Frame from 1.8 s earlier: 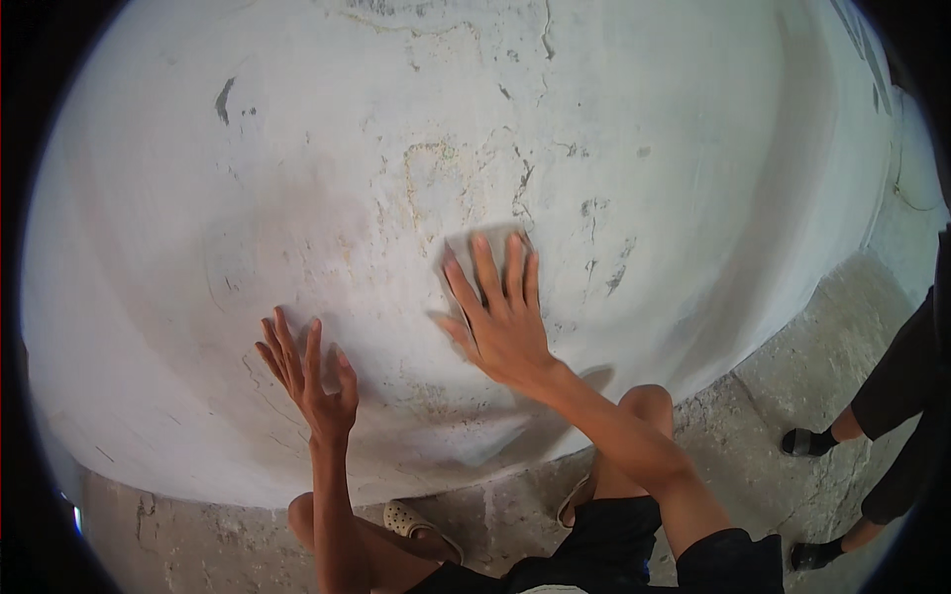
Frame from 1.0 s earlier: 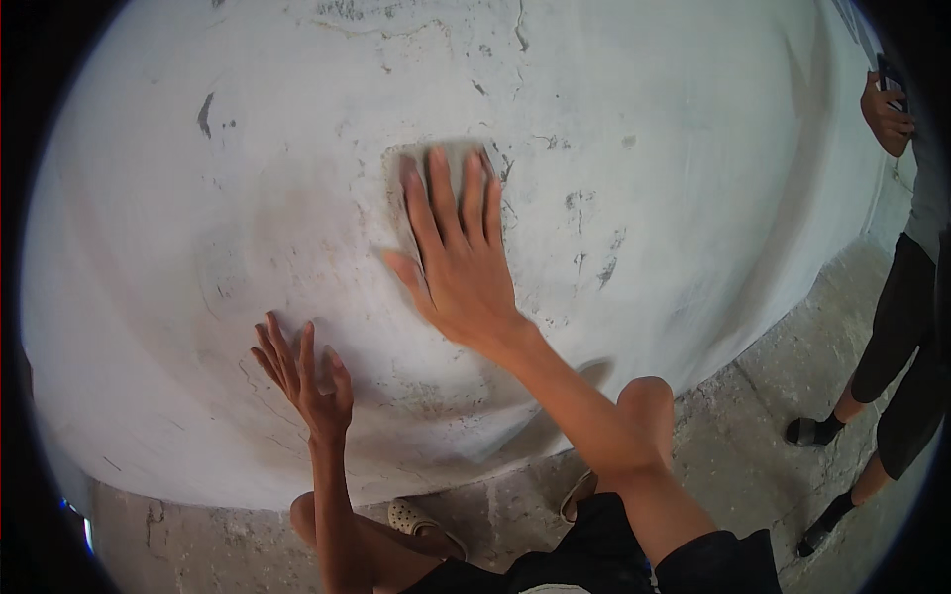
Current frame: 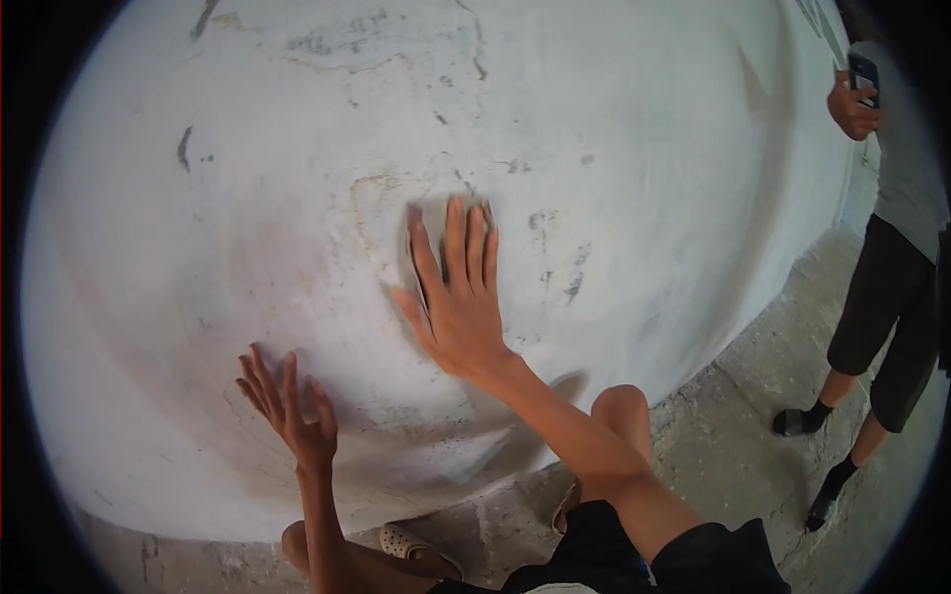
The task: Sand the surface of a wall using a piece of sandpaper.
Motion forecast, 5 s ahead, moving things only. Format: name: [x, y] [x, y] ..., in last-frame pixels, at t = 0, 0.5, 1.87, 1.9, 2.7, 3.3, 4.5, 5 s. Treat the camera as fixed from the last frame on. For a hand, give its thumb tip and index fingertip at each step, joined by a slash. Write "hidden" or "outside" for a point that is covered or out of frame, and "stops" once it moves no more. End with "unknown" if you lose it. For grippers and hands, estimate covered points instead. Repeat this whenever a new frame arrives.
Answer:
folded gray sandpaper: [450, 245] [430, 227] [323, 89] [323, 95] [419, 207] [453, 322] [522, 305] [534, 187]
right hand: [399, 295]/[419, 226] [380, 282]/[394, 210] [298, 165]/[290, 86] [292, 180]/[284, 99] [373, 265]/[381, 193] [415, 360]/[423, 310] [478, 333]/[502, 287] [478, 229]/[512, 169]

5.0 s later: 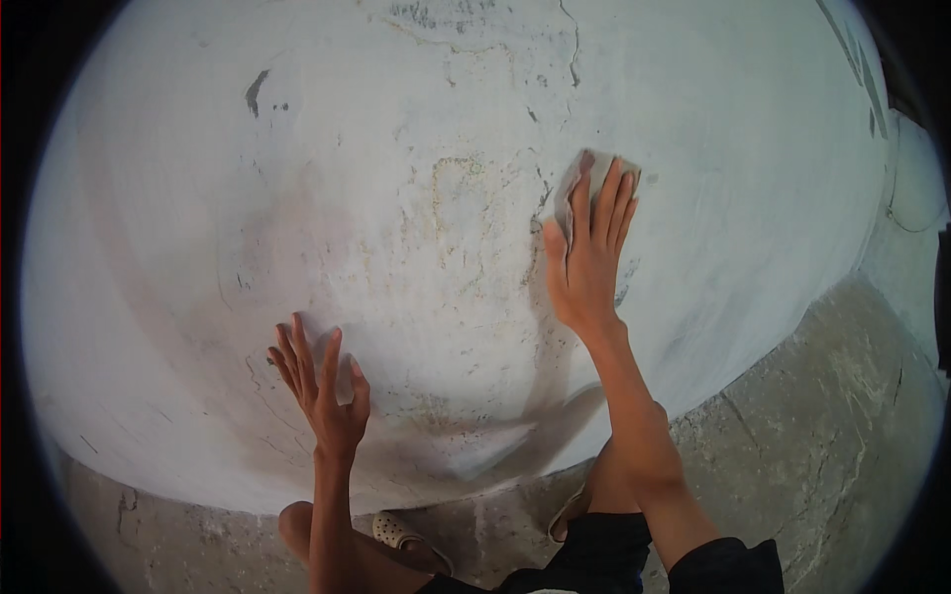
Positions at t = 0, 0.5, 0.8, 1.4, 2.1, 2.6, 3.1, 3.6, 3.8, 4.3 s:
folded gray sandpaper: [597, 199] [547, 164] [510, 142] [379, 156] [331, 239] [349, 143] [385, 36] [373, 7] [333, 130] [367, 157]

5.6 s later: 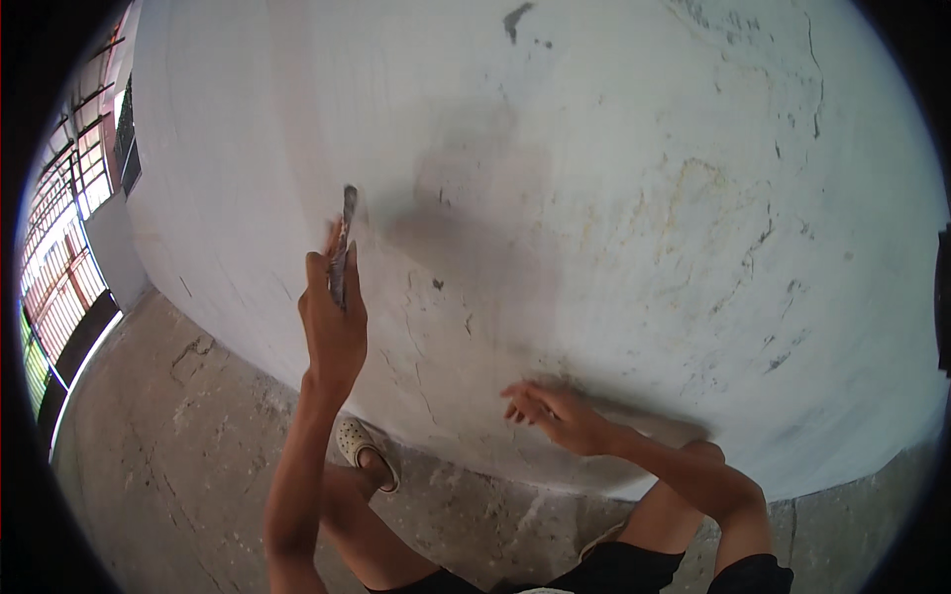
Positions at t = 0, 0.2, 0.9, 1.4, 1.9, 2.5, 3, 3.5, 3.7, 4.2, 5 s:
folded gray sandpaper: [343, 242] [350, 197] [403, 231] [413, 230] [402, 228] [368, 219] [367, 233] [394, 246] [367, 233] [418, 239] [469, 280]
left hand: [346, 263]/[342, 256] [377, 223]/[370, 188] [451, 254]/[427, 204] [464, 256]/[440, 202] [454, 254]/[424, 203] [430, 239]/[390, 194] [425, 250]/[379, 207] [458, 267]/[409, 218] [422, 246]/[382, 205] [458, 263]/[434, 214] [493, 303]/[491, 259]
right hand: [522, 402]/[504, 395] [505, 429]/[499, 424] [509, 452]/[512, 441] [516, 457]/[517, 442] [518, 458]/[518, 443] stops

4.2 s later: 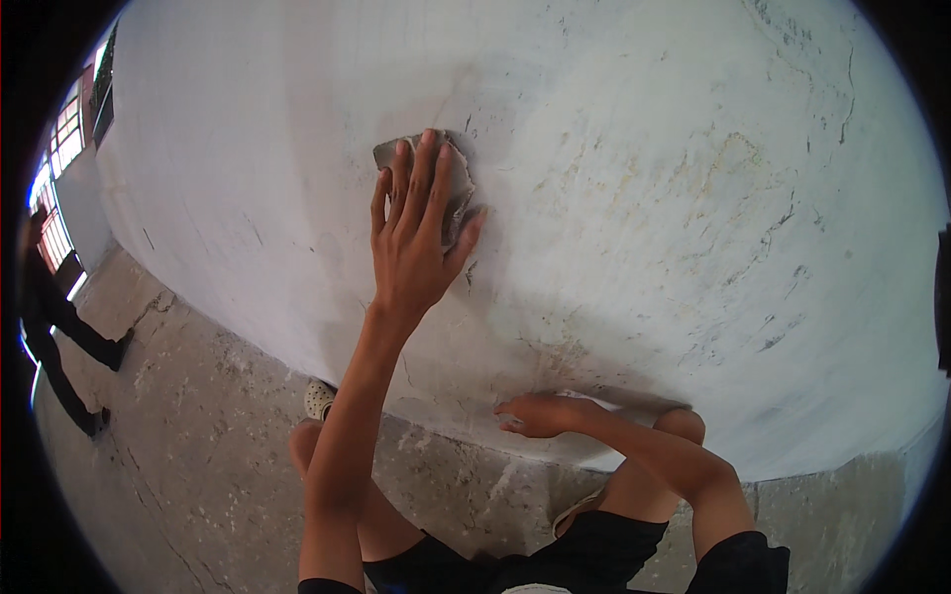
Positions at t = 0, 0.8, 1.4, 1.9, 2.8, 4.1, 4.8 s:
folded gray sandpaper: [425, 175] [475, 226] [463, 214] [503, 268] [376, 200] [416, 134] [420, 10]
left hand: [464, 207]/[449, 148] [496, 254]/[503, 205] [487, 246]/[492, 193] [511, 303]/[531, 263] [424, 231]/[401, 178] [455, 161]/[438, 101] [483, 54]/outside

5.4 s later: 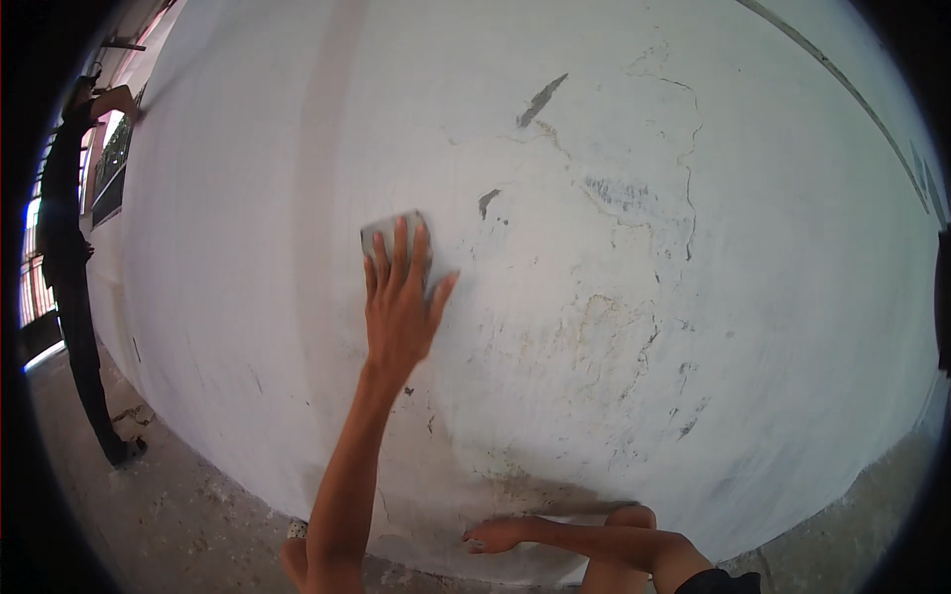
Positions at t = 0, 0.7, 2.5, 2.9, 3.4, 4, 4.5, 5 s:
folded gray sandpaper: [395, 249] [406, 299] [405, 279] [419, 329] [508, 352] [526, 310] [550, 256] [520, 258]
left hand: [451, 276]/[420, 225] [449, 329]/[430, 278] [455, 308]/[430, 257] [438, 365]/[422, 336] [436, 381]/[455, 376] [396, 408]/[397, 388] [403, 422]/[403, 400] [406, 428]/[406, 403]
right hand: [469, 555]/[465, 541] [470, 556]/[465, 543] [470, 554]/[465, 542] [463, 540]/[456, 531] [506, 342]/[500, 339] [541, 342]/[499, 303] [563, 298]/[541, 239] [527, 297]/[505, 243]

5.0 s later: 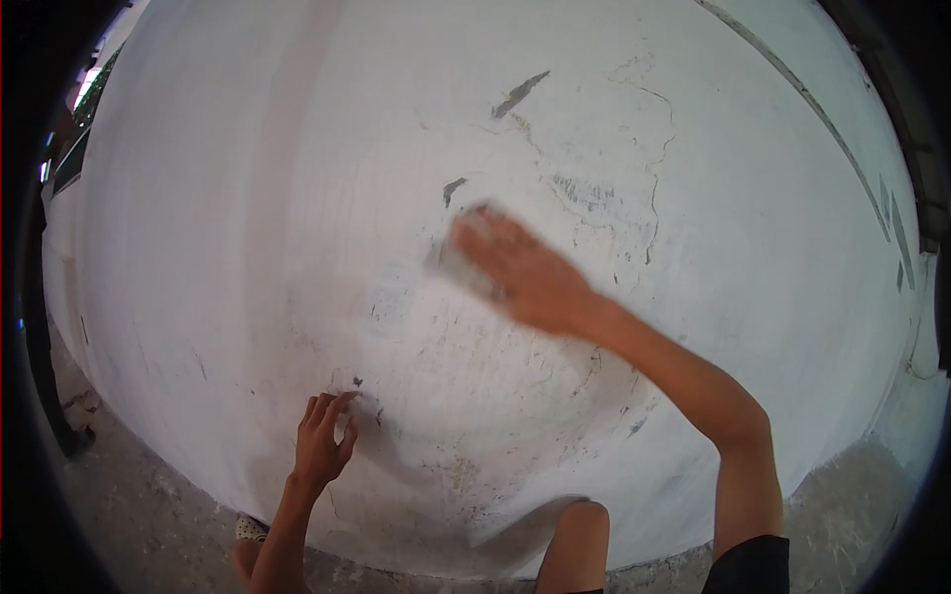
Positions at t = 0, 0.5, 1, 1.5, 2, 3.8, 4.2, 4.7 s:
folded gray sandpaper: [474, 249] [435, 248] [382, 269] [361, 281] [363, 285] [353, 296] [346, 307] [356, 394]
left hand: [351, 421]/[350, 395] [351, 423]/[349, 398] [353, 421]/[351, 397] [349, 423]/[351, 400] outside unknown
right hand: [479, 290]/[460, 233] [432, 271]/[422, 208] [389, 297]/[372, 236] [370, 309]/[349, 250] [367, 330]/[348, 266] [363, 333]/[341, 285] [361, 343]/[336, 293] [372, 414]/[332, 385]

